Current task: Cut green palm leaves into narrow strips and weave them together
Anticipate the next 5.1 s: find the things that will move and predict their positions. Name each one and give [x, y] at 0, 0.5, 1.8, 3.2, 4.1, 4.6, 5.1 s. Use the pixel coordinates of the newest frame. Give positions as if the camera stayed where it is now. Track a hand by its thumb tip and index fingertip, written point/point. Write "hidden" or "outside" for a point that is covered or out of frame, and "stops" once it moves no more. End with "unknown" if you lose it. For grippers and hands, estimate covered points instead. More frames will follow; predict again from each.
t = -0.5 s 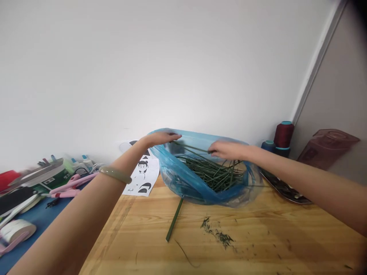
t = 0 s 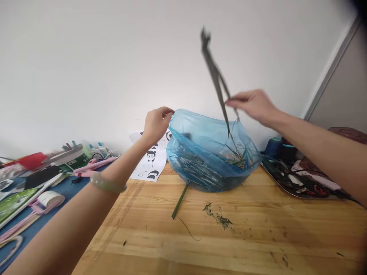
black-handled scissors: hidden hidden hidden [249, 243] [246, 251] [266, 250] [259, 238]
green palm leaf with split tip: [217, 80] [285, 88] [126, 190] [234, 273] outside outside outside
long narrow green palm leaf: [224, 82] [278, 101] [291, 253] hidden outside stops
left hand: [173, 115]/[176, 115] [221, 223]/[228, 222] [120, 200]/[129, 198] [198, 229]/[197, 220] outside outside outside
right hand: [235, 97]/[231, 97] [252, 131]/[239, 153] [280, 225]/[285, 231] outside/[240, 238] outside/[235, 259] outside/[243, 242] [242, 263]/[244, 234]

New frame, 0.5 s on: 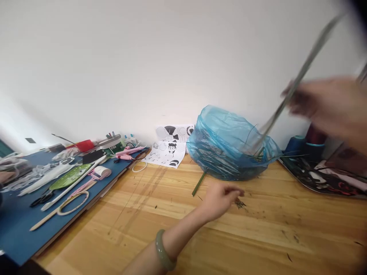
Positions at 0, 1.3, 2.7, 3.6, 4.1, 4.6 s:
black-handled scissors: hidden hidden [261, 207] [259, 208] [275, 208] [271, 204]
green palm leaf with split tip: [295, 86] [165, 162] [248, 222] [247, 243] [253, 241] [249, 226]
long narrow green palm leaf: [290, 95] [305, 235] hidden [330, 264] stops
left hand: [239, 192]/[245, 194] [163, 167]/[166, 169] [221, 190]/[220, 186] [251, 246]/[247, 247] [260, 255]/[257, 255] [254, 240]/[246, 244]
right hand: [268, 118]/[257, 137] [294, 208]/[300, 214] [260, 227]/[255, 205] [250, 231]/[250, 215] [258, 222]/[257, 205] [255, 218]/[258, 203]

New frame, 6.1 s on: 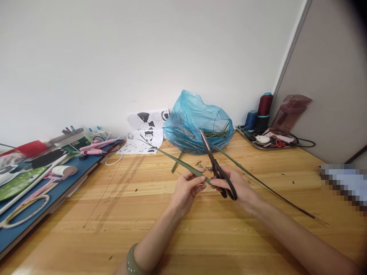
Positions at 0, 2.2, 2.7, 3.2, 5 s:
black-handled scissors: [217, 168] hidden hidden [221, 192] hidden
green palm leaf with split tip: [189, 167] [162, 153] stops
left hand: [204, 176]/[203, 169] [185, 165]/[186, 166] [181, 166]/[185, 168] stops

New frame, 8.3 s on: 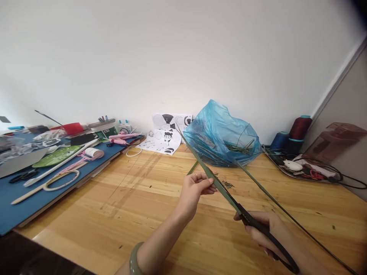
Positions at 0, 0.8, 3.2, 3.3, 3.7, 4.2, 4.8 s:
green palm leaf with split tip: [208, 173] [212, 179] [220, 188] [221, 189] [224, 197] [224, 197] [225, 199]
left hand: [214, 178]/[215, 183] [209, 173]/[209, 177] [208, 170]/[205, 173] [208, 170]/[205, 173] [209, 173]/[207, 176] [210, 174]/[210, 178] [214, 177]/[212, 181]
right hand: [246, 231]/[234, 223] [247, 230]/[246, 237] [246, 232]/[232, 227] [247, 234]/[232, 226] [245, 231]/[242, 238] [242, 229]/[237, 232] unknown

